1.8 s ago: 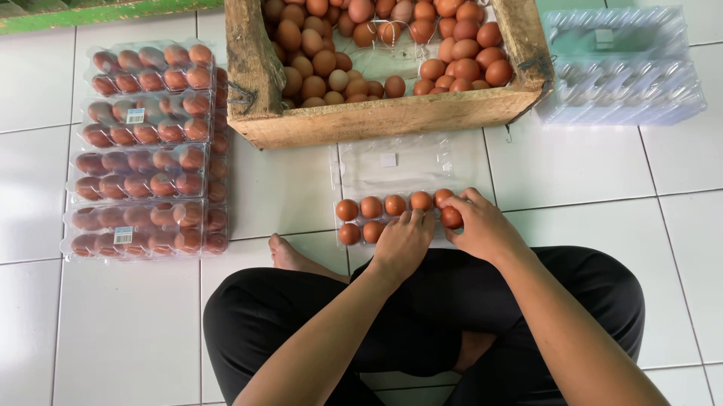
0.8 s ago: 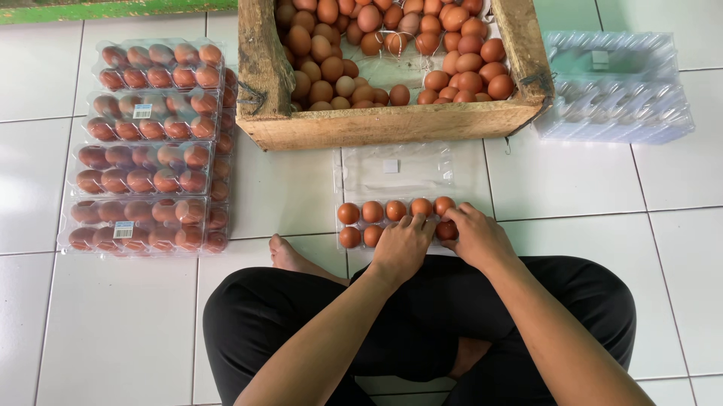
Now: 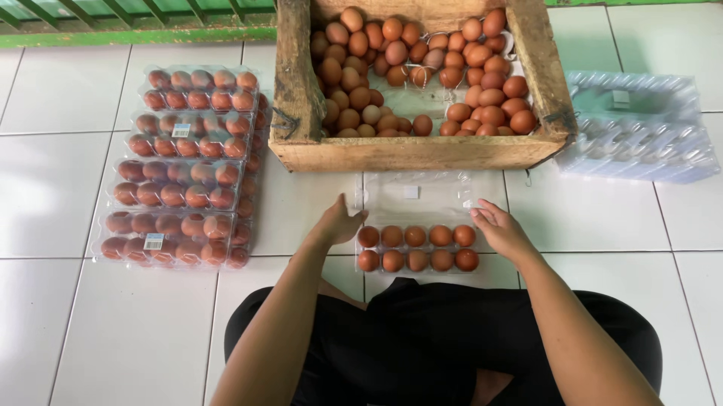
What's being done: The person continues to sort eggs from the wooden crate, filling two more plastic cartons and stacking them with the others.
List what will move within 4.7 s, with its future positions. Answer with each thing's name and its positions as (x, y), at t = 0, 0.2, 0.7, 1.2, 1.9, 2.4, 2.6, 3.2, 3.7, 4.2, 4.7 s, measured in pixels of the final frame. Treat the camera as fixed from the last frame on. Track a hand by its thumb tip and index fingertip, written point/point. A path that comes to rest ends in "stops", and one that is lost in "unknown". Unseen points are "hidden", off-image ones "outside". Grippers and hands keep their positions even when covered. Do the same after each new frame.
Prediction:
clear plastic egg carton: (416, 226) (418, 226) (421, 249) (423, 230) (422, 229) (424, 224) (424, 222) (422, 214) stops
left hand: (366, 214)/(341, 198) (358, 202)/(349, 191) (354, 252)/(358, 250) (358, 234)/(358, 231) (363, 233)/(361, 229) (365, 249)/(361, 230) (367, 246)/(361, 226) (389, 244)/(369, 234) (388, 239)/(371, 236) (411, 237)/(376, 238) (410, 237)/(375, 239)
right hand: (472, 211)/(479, 202) (489, 200)/(475, 204) (478, 246)/(479, 229) (477, 228)/(475, 231) (478, 227)/(475, 227) (484, 243)/(481, 226) (484, 241)/(482, 223) (460, 235)/(477, 224) (453, 232)/(482, 224) (429, 234)/(472, 234) (429, 234)/(472, 237)

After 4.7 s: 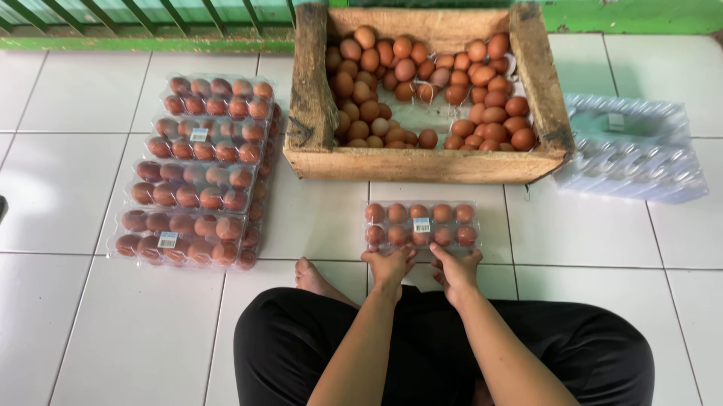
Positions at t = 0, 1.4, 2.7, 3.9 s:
clear plastic egg carton: (420, 226) (389, 234) (214, 79) (210, 79)
brown egg: (465, 236) (439, 253) (241, 87) hidden
brown egg: (443, 236) (411, 252) (220, 91) hidden
left hand: (411, 246)/(377, 246) (346, 225)/(319, 222) (172, 59)/(166, 68) (313, 167)/(309, 153)
right hand: (429, 243)/(470, 248) (451, 229)/(450, 229) (243, 67)/(259, 76) (310, 165)/(303, 147)

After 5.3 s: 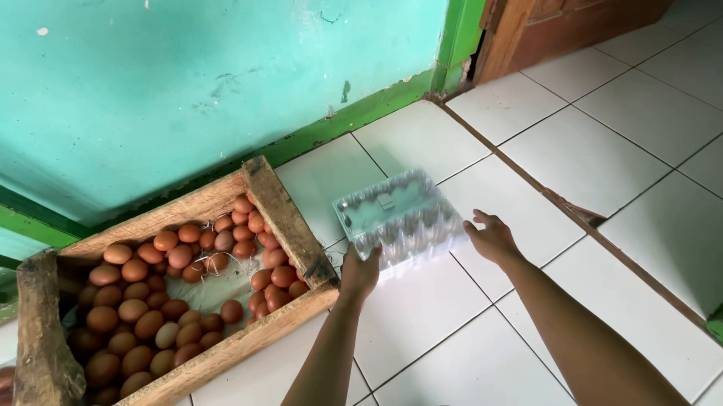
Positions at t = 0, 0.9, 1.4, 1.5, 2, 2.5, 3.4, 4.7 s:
clear plastic egg carton: (401, 220) (400, 218) (427, 312) (406, 344) outside outside outside outside
left hand: (379, 246)/(357, 245) (360, 226)/(355, 229) (356, 321)/(354, 314) (325, 356)/(325, 363) outside outside outside (173, 314)/(171, 312)
right hand: (466, 224)/(476, 214) (466, 220)/(470, 211) (496, 280)/(479, 288) (472, 296)/(460, 310) (318, 394)/outside (331, 383)/(333, 370) (307, 376)/(312, 360) (166, 354)/(188, 317)

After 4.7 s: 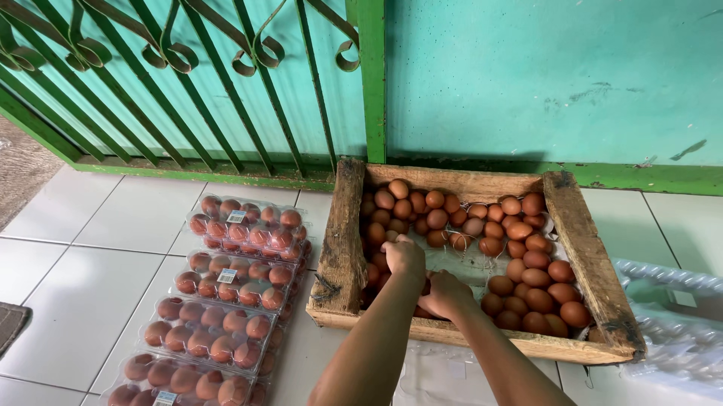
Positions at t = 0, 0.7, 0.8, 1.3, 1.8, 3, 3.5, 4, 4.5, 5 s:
brown egg: hidden (422, 283) (425, 282) (465, 334) outside outside outside outside outside outside
brown egg: hidden (414, 259) (415, 260) (439, 394) outside outside outside outside outside outside
left hand: (413, 262)/(407, 257) (409, 266)/(406, 254) (405, 270)/(406, 255) outside/(439, 383) outside outside outside outside (458, 336)/(448, 317) (380, 238)/(384, 223)
right hand: (412, 294)/(429, 273) (413, 294)/(427, 274) (412, 290)/(421, 278) (453, 350)/(458, 320) outside outside outside outside (491, 364)/(490, 341) (413, 279)/(414, 257)

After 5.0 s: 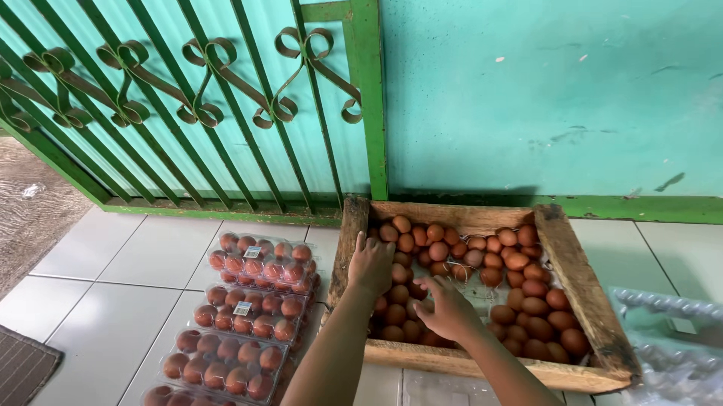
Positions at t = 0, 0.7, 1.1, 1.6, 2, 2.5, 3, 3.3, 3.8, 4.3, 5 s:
pale brown egg: hidden (412, 299) (419, 299) (447, 349) outside outside outside stops
brown egg: hidden (388, 255) (396, 265) (408, 369) (418, 399) outside outside outside stops
left hand: (384, 267)/(388, 253) (397, 272)/(393, 249) (398, 280)/(394, 254) (410, 385)/(406, 379) outside outside outside outside outside outside outside
right hand: (416, 305)/(415, 284) (417, 314)/(413, 288) (417, 305)/(420, 295) (437, 358)/(439, 343) outside outside outside outside outside outside outside

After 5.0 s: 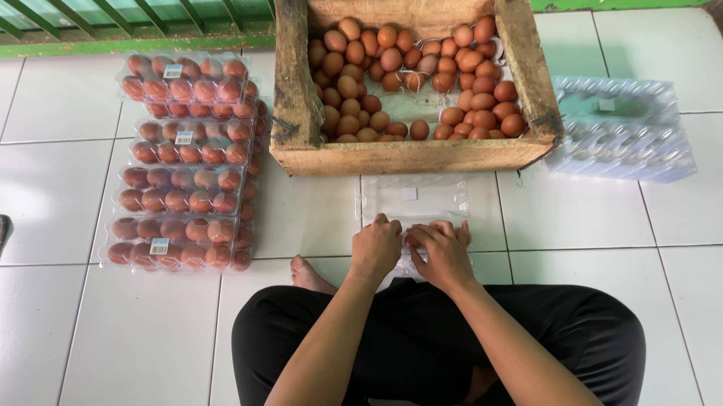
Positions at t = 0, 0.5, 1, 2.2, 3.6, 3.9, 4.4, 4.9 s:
brown egg: hidden hidden hidden (445, 75) (414, 235) (407, 262) (397, 262) (396, 262)
brown egg: hidden hidden hidden (415, 80) (373, 234) stops
left hand: (396, 241)/(396, 236) (413, 203)/(406, 191) (422, 88)/(419, 55) (415, 95)/(414, 72) (379, 245)/(379, 225) (381, 246)/(374, 226) (372, 248)/(377, 232) (367, 250)/(379, 234)
right hand: (413, 250)/(409, 237) (424, 200)/(422, 182) (444, 91)/(448, 66) (440, 76)/(441, 72) (408, 251)/(411, 228) (403, 274)/(402, 252) (398, 276)/(394, 255) (399, 276)/(395, 252)

